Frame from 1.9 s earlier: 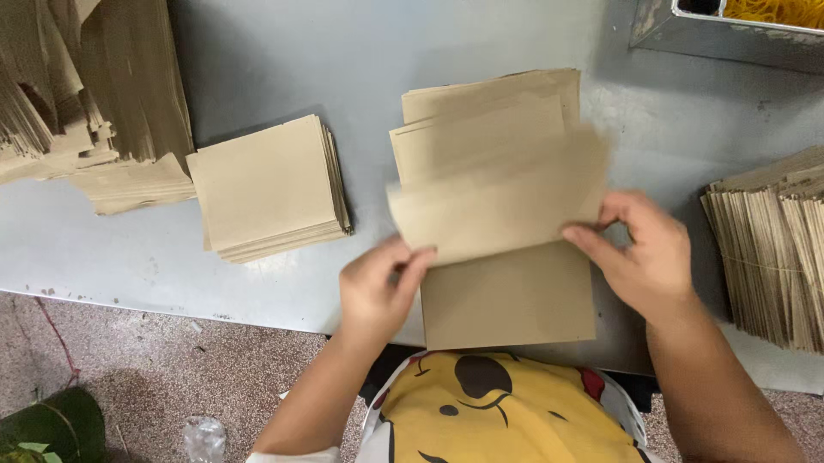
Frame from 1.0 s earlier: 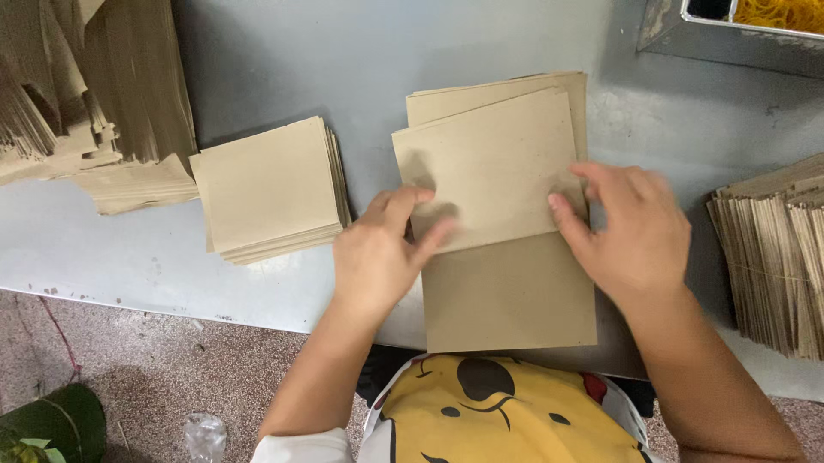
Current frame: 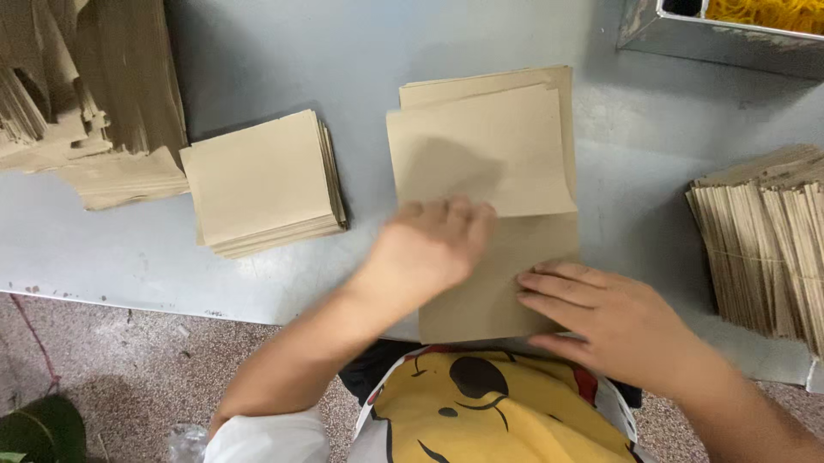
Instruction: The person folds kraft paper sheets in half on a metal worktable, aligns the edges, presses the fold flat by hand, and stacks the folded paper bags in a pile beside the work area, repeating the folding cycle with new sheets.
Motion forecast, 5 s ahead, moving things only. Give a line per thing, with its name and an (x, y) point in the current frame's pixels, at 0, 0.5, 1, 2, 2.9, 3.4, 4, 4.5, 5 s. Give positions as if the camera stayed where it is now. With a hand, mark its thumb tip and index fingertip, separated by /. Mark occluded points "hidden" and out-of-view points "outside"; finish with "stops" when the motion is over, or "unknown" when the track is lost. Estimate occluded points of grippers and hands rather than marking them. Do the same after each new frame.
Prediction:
kraft paper sheet: (482, 154) (284, 176) (283, 177) (283, 177) (283, 177) (283, 177) (283, 177) (283, 177) hidden
kraft paper sheet: (505, 257) (505, 257) (507, 203) (504, 208) (495, 180) (502, 178) (500, 178) (333, 156) (279, 176)
left hand: (454, 234)/(464, 211) (316, 258)/(303, 220) (436, 233)/(430, 217) (438, 236)/(366, 150) (438, 208)/(429, 180) (467, 252)/(431, 174) (452, 252)/(470, 210) (298, 214)/(317, 185) (443, 355)/(441, 332)
right hand: (534, 344)/(527, 298) (541, 330)/(537, 312) (591, 227)/(587, 206) (558, 226)/(566, 204) (559, 198)/(581, 209) (492, 278)/(488, 250) (572, 289)/(582, 261) (523, 348)/(516, 314) (529, 349)/(519, 313)

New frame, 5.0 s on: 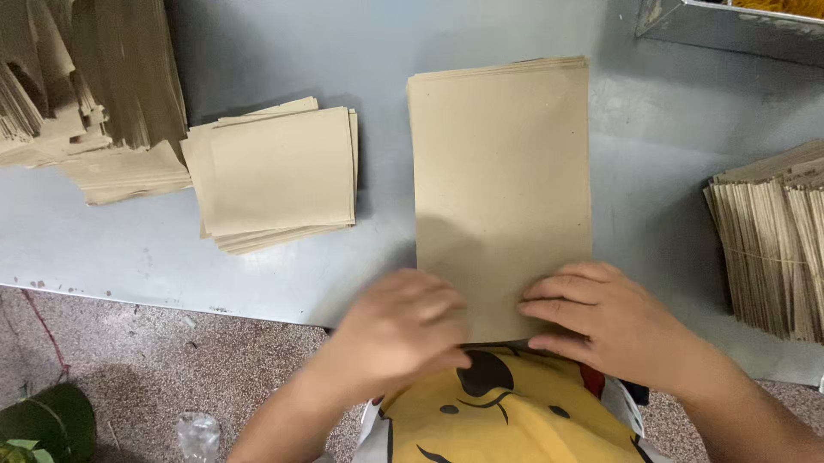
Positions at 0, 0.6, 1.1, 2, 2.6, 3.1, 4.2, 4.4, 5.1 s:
kraft paper sheet: (502, 203) (501, 226) (490, 180) (495, 179) (499, 187) (284, 171) stops
kraft paper sheet: hidden hidden (503, 296) (503, 296) (503, 296) (503, 296) (503, 296) (503, 296) (502, 201)
left hand: (449, 352)/(447, 330) (414, 294)/(435, 273) (427, 230)/(398, 184) (449, 250)/(450, 235) (421, 258)/(435, 232) (239, 235)/(256, 209) (461, 349)/(464, 302) (462, 345)/(466, 303) (417, 293)/(450, 270)
right hand: (536, 346)/(526, 310) (575, 350)/(560, 327) (570, 219)/(608, 154) (504, 262)/(482, 240) (611, 223)/(608, 214) (528, 339)/(522, 299) (540, 334)/(528, 304) (541, 344)/(528, 310) (574, 351)/(532, 278)

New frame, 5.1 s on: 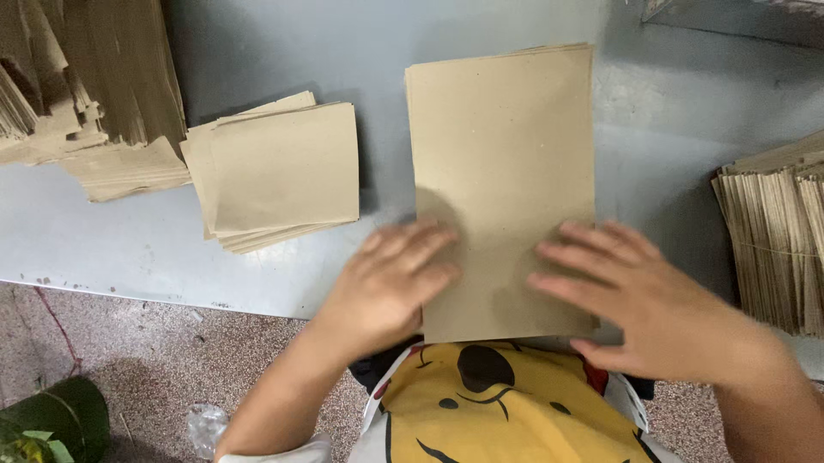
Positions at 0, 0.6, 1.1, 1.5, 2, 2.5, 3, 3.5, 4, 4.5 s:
kraft paper sheet: (503, 195) (510, 205) (516, 234) (515, 234) (519, 236) (507, 163) (505, 162) (505, 157) (517, 177) (278, 167)
left hand: (419, 288)/(452, 265) (415, 245)/(440, 218) (430, 257)/(446, 236) (439, 258)/(449, 235) (446, 264)/(460, 248) (441, 225)/(446, 203) (440, 248)/(449, 214) (440, 229)/(450, 208) (408, 225)/(425, 202) (236, 233)/(249, 211)
right hand: (579, 346)/(536, 272) (582, 260)/(577, 218) (585, 277)/(583, 242) (584, 271)/(587, 244) (598, 266)/(596, 250) (573, 193)/(622, 132) (564, 207)/(572, 182) (505, 235)/(494, 221) (611, 257)/(625, 238) (547, 331)/(535, 289)

